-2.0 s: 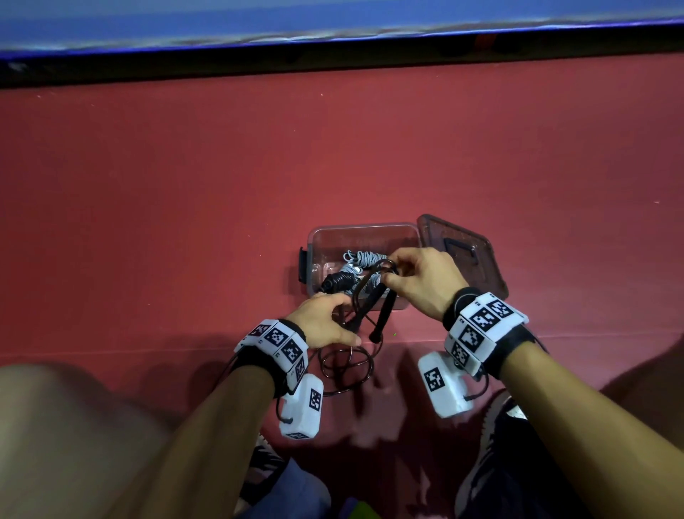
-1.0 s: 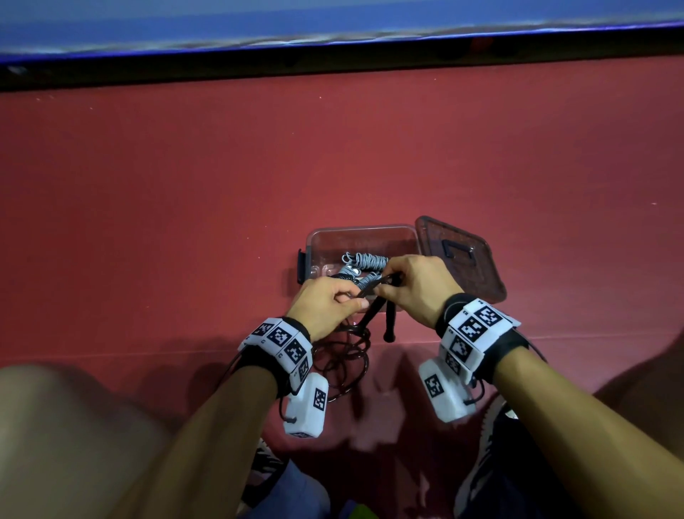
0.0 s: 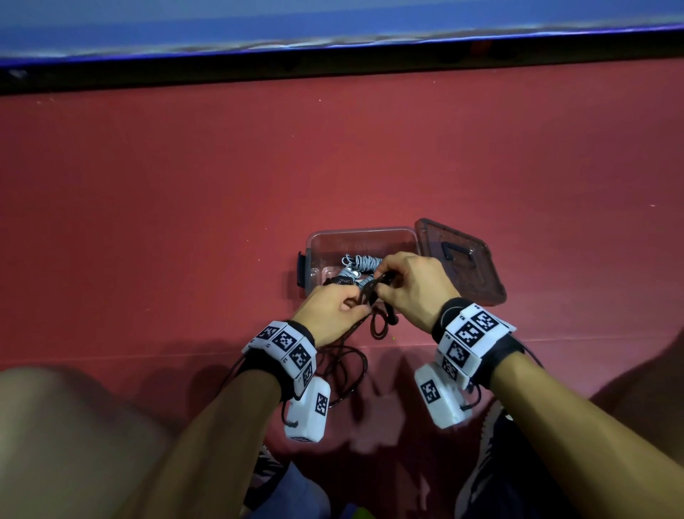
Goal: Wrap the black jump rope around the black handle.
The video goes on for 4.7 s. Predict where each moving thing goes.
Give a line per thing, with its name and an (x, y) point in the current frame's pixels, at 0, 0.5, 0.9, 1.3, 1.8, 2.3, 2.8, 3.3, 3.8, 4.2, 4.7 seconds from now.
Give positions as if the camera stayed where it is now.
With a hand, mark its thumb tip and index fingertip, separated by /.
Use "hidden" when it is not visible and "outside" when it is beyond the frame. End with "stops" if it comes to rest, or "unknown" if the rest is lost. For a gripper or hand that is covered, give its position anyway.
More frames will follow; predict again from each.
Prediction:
black jump rope with black handles: (374, 301) (376, 307) (377, 306) (376, 310) (372, 304) (371, 307) (366, 289) (364, 281) (359, 275) stops
left hand: (367, 306)/(355, 316) (361, 316)/(358, 319) (370, 321)/(366, 310) (388, 315)/(376, 316) (376, 312)/(380, 310) (380, 313)/(385, 306) (369, 294)/(375, 286) (365, 285)/(371, 283) (358, 278)/(366, 275) stops
right hand: (381, 287)/(378, 279) (377, 276)/(382, 278) (374, 281)/(385, 281) (372, 281)/(368, 268) (374, 277)/(372, 271) (367, 277)/(373, 271) (377, 304)/(358, 302) (376, 311)/(361, 306) (378, 294)/(365, 303) (364, 326)/(367, 317) (374, 332)/(378, 324)

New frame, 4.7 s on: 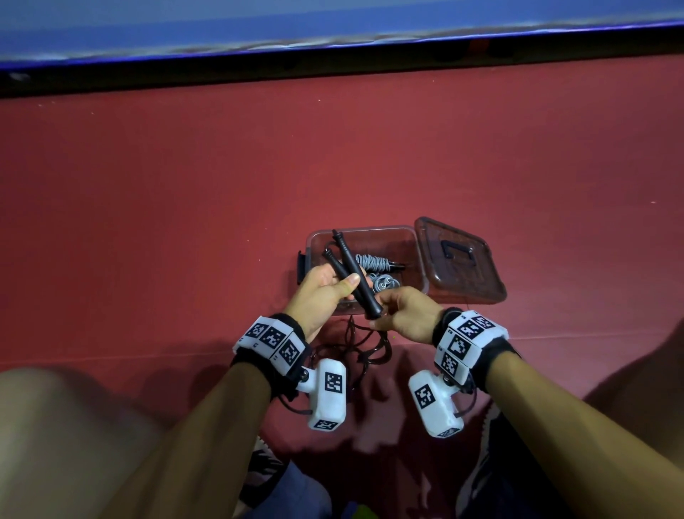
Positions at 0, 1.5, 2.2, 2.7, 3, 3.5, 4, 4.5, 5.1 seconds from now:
black jump rope with black handles: (357, 278) (360, 325) (359, 319) (358, 289) (358, 286) (356, 298) (357, 342) (355, 324) (356, 301)
left hand: (357, 279)/(363, 277) (342, 328)/(346, 328) (343, 322)/(363, 320) (353, 303)/(367, 294) (351, 296)/(369, 284) (334, 310)/(347, 311) (338, 338)/(351, 348) (349, 332)/(366, 322) (353, 312)/(361, 313)
right hand: (374, 330)/(378, 322) (369, 306)/(360, 300) (384, 296)/(380, 295) (383, 306)/(387, 312) (373, 322)/(374, 320) (370, 333)/(385, 329) (376, 321)/(367, 326) (397, 319)/(360, 311) (369, 302)/(363, 283)

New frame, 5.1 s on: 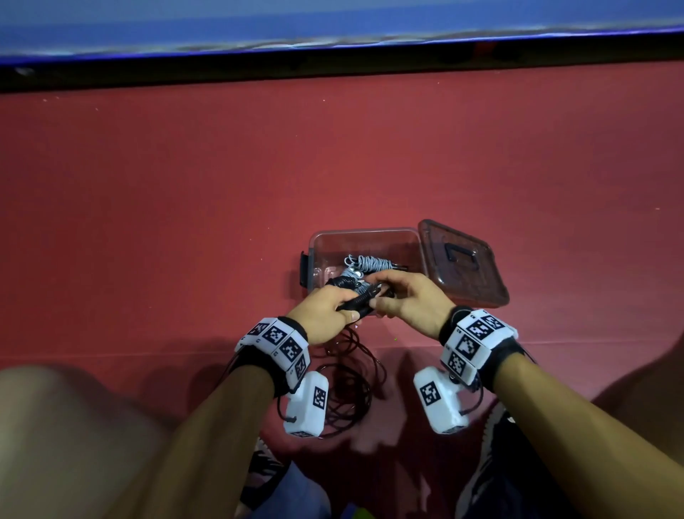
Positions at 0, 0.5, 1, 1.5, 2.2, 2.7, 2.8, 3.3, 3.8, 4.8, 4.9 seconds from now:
black jump rope with black handles: (359, 303) (362, 311) (360, 308) (362, 308) (355, 302) (354, 299) (354, 301) (362, 329) (368, 309) (357, 303) (357, 311)
left hand: (356, 314)/(364, 315) (368, 320)/(372, 319) (368, 312)/(378, 316) (366, 303)/(377, 304) (359, 292)/(363, 300) (345, 304)/(344, 303) (344, 307)/(343, 307) (354, 332)/(357, 330) (365, 320)/(377, 316) (338, 307)/(352, 304) (337, 311)/(356, 311)
right hand: (373, 304)/(366, 285) (365, 303)/(366, 300) (382, 308)/(367, 294) (376, 320)/(363, 314) (365, 328)/(371, 330) (371, 316)/(367, 310) (375, 311)/(369, 302) (366, 315)/(361, 311) (377, 293)/(373, 291) (370, 327)/(372, 335) (368, 328)/(360, 329)

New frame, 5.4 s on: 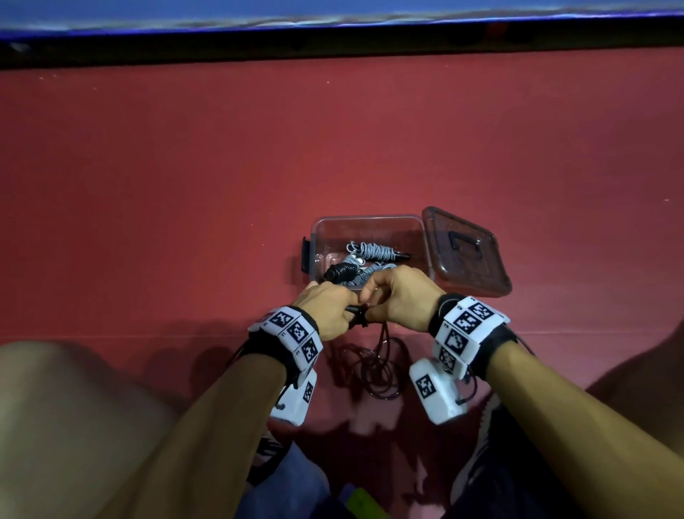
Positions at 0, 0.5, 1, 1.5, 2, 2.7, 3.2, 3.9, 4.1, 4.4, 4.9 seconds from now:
black jump rope with black handles: (359, 316) (364, 323) (365, 288) (358, 271) (365, 268) (357, 268) (361, 302) (372, 313) (374, 298) (369, 274) (359, 271)
left hand: (347, 313)/(357, 314) (354, 324)/(364, 330) (363, 298)/(376, 288) (353, 275)/(361, 254) (362, 272)/(370, 249) (349, 276)/(357, 253) (355, 302)/(367, 295) (366, 318)/(382, 312) (370, 307)/(383, 296) (367, 283)/(377, 275) (347, 274)/(350, 271)
right hand: (369, 318)/(366, 306) (372, 312)/(370, 302) (382, 284)/(368, 286) (365, 297)/(361, 296) (380, 282)/(379, 293) (360, 296)/(370, 310) (369, 301)/(369, 310) (373, 282)/(374, 288) (383, 268)/(375, 274) (387, 273)/(377, 287) (367, 298)/(375, 302)

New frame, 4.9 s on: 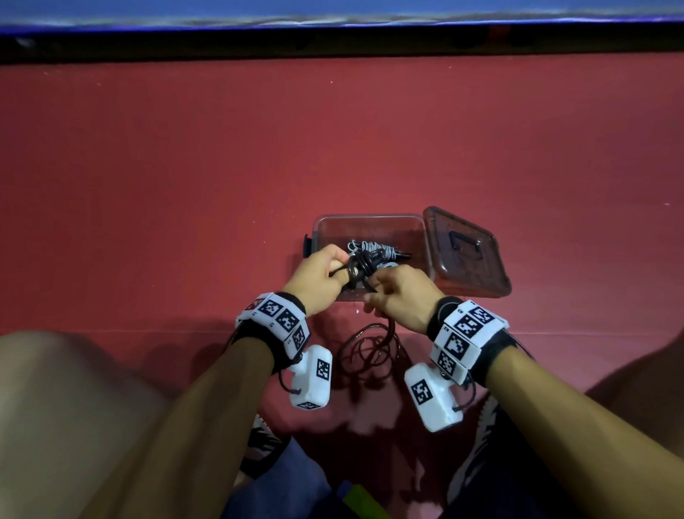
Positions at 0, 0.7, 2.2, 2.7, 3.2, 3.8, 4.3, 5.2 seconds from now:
black jump rope with black handles: (360, 269) (367, 293) (370, 309) (375, 275) (366, 268) (366, 312) (374, 313) (374, 267)
left hand: (349, 271)/(352, 268) (359, 300)/(366, 300) (358, 325)/(372, 312) (366, 293)/(378, 277) (359, 283)/(366, 277) (366, 315)/(368, 303) (356, 323)/(359, 320) (363, 275)/(372, 268)
right hand: (368, 295)/(376, 299) (372, 312)/(383, 319) (376, 287)/(378, 286) (392, 275)/(386, 284) (377, 300)/(383, 310) (372, 311)/(373, 306) (365, 294)/(375, 293) (378, 290)/(381, 307)

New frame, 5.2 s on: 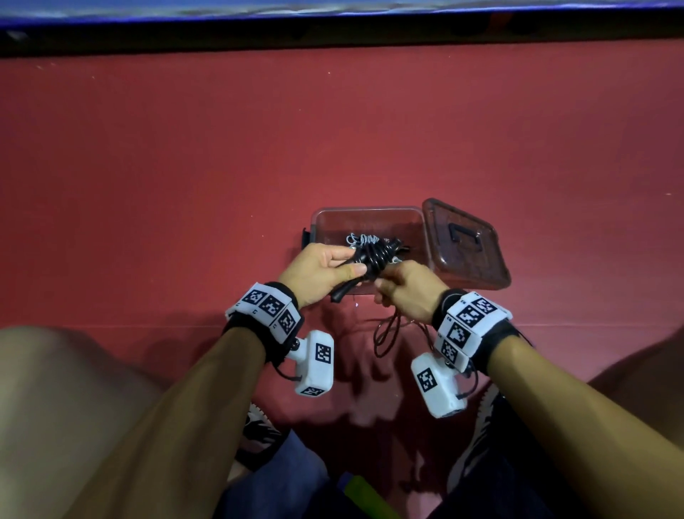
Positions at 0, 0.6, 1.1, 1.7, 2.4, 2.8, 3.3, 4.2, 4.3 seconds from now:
black jump rope with black handles: (372, 260) (364, 278) (378, 319) (375, 291) (377, 257) (369, 256) (367, 269) (377, 319) (376, 319)
left hand: (361, 268)/(370, 261) (360, 288)/(351, 286) (364, 325)/(364, 318) (357, 303)/(366, 284) (366, 265)/(378, 259) (367, 266)/(359, 267) (361, 282)/(345, 269) (358, 322)/(360, 306) (355, 323)/(356, 308)
right hand: (377, 283)/(379, 299) (372, 310)/(367, 318) (373, 296)/(369, 297) (378, 264)/(374, 263) (385, 270)/(379, 287) (369, 297)/(373, 305) (371, 306)/(373, 306) (369, 301)/(362, 300) (364, 303)/(367, 292)

